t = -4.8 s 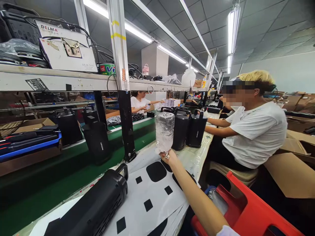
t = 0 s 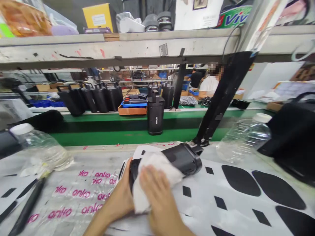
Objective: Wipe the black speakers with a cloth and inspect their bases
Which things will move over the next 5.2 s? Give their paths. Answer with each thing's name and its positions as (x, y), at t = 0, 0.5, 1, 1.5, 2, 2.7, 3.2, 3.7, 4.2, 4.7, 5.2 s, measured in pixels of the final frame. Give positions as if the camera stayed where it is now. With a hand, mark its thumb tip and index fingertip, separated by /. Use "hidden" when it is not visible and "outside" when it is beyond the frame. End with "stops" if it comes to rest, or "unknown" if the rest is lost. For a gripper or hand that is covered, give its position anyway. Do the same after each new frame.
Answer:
black speaker with handle: (170, 164) (173, 180) (162, 186) (169, 181) (167, 185) (169, 181) (165, 181) (164, 177) (168, 180) (172, 189) (177, 185)
white cloth: (154, 176) (237, 166) (182, 178) (221, 170) (200, 169) (231, 173) (204, 169) (170, 216) (257, 212) (251, 208) (213, 211)
left hand: (145, 190)/(132, 157) (144, 213)/(141, 182) (143, 219)/(134, 167) (145, 222)/(138, 179) (145, 229)/(136, 169) outside/(145, 184) (150, 228)/(137, 170) (137, 200)/(139, 184) (146, 201)/(140, 180) (145, 166)/(146, 149) (186, 209)/(182, 166)
right hand: (154, 197)/(142, 172) (231, 165)/(225, 164) (173, 193)/(165, 172) (218, 166)/(214, 159) (191, 180)/(185, 162) (234, 159)/(235, 176) (197, 168)/(197, 159) (182, 219)/(169, 211) (251, 189)/(239, 189) (249, 189)/(250, 202) (211, 217)/(195, 190)

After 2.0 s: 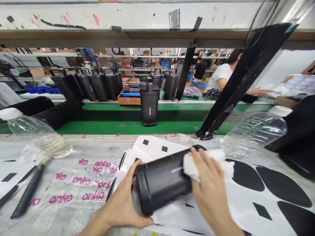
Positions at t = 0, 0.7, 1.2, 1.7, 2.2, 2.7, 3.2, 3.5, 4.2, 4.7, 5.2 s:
black speaker with handle: (170, 178) (173, 175) (168, 174) (168, 170) (172, 174) (176, 183) (181, 178) (179, 177) (172, 173) (175, 200) (175, 203)
white cloth: (207, 164) (239, 168) (210, 163) (174, 211) (261, 208) (255, 204) (219, 207) (214, 199) (205, 211) (227, 205) (243, 220)
left hand: (145, 217)/(137, 160) (152, 234)/(146, 176) (150, 217)/(138, 161) (138, 191)/(141, 176) (147, 192)/(141, 172) (147, 158)/(147, 141) (189, 203)/(185, 159) (190, 206)/(186, 161) (187, 200)/(185, 159) (178, 230)/(186, 216) (168, 225)/(185, 176)
right hand: (195, 174)/(190, 155) (245, 154)/(243, 172) (203, 162)/(202, 153) (187, 215)/(172, 205) (260, 186)/(243, 184) (256, 186)/(254, 197) (215, 212)/(200, 185) (226, 225)/(209, 202) (236, 228)/(218, 227) (237, 200)/(224, 190) (240, 215)/(224, 197)

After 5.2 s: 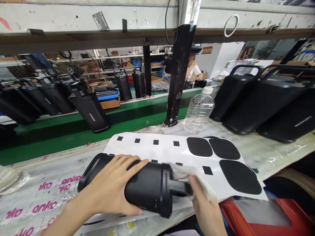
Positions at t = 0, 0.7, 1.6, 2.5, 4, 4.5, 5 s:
black speaker with handle: (133, 186) (135, 174) (128, 174) (125, 139) (124, 139) (129, 136) (133, 133)
white cloth: (190, 178) (190, 173) (178, 172) (180, 123) (148, 94) (142, 95) (180, 91)
left hand: (136, 207)/(147, 161) (140, 188)/(144, 153) (145, 194)/(148, 150) (124, 138)/(107, 113) (110, 157)/(121, 128) unknown
right hand: (186, 175)/(180, 166) (191, 166)/(186, 163) (181, 162)/(174, 156) (182, 114)/(182, 126) (147, 76)/(142, 84) (141, 98)/(129, 97) (175, 87)/(167, 95)

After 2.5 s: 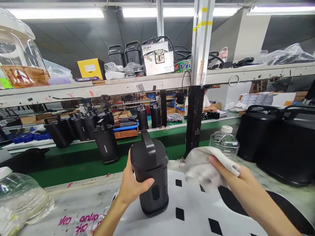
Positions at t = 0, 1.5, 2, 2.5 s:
black speaker with handle: (151, 176) (152, 176) (155, 173) (159, 171)
white cloth: (207, 167) (175, 138) (171, 140) (203, 138)
left hand: (151, 175)/(136, 147) (142, 196)/(146, 163) unknown
right hand: (208, 158)/(209, 169) (176, 126)/(169, 128) (171, 142)/(161, 140) (199, 136)/(191, 138)

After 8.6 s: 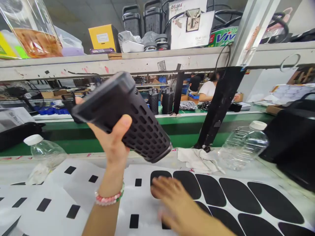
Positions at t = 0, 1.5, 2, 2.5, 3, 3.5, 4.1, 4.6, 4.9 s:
black speaker with handle: (125, 118) (138, 137) (137, 137) (138, 136) (138, 136) (137, 136) (157, 139) (168, 153) (169, 154)
black pad with rectangular cutout: (160, 182) (160, 182) (160, 182) (160, 182) (160, 182) (166, 180) (207, 113) (213, 116) (145, 129)
left hand: (129, 114)/(81, 93) (146, 138)/(120, 115) (145, 139)/(119, 115) (144, 138)/(119, 115) (145, 138)/(120, 115) (144, 138)/(118, 115) (163, 155)/(136, 128) (167, 177)/(150, 140) unknown
right hand: (161, 208)/(154, 187) (161, 185)/(149, 188) (161, 193)/(155, 194) (164, 187)/(157, 189) (170, 188)/(155, 189) (180, 183)/(177, 188) (220, 115)/(232, 119) (230, 121)/(236, 125) (169, 130)/(174, 137)

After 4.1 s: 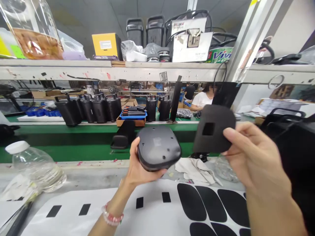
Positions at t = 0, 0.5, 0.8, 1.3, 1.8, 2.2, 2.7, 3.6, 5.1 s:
black speaker with handle: (157, 149) (170, 167) (171, 168) (172, 169) (165, 175) (166, 175) (167, 175) (167, 175) (166, 173)
black pad with rectangular cutout: (214, 129) (220, 133) hidden (236, 147) (209, 149) (183, 161) (173, 165) (171, 166) (164, 163)
left hand: (163, 167)/(137, 138) (168, 193)/(152, 153) unknown
right hand: (224, 131)/(234, 134) (232, 136)/(237, 140) (178, 147)/(180, 152) (251, 154)/(258, 149) (219, 155)/(228, 160) (195, 171)/(204, 175) (190, 169)/(197, 173) (190, 170)/(198, 174) (187, 171)/(197, 175)

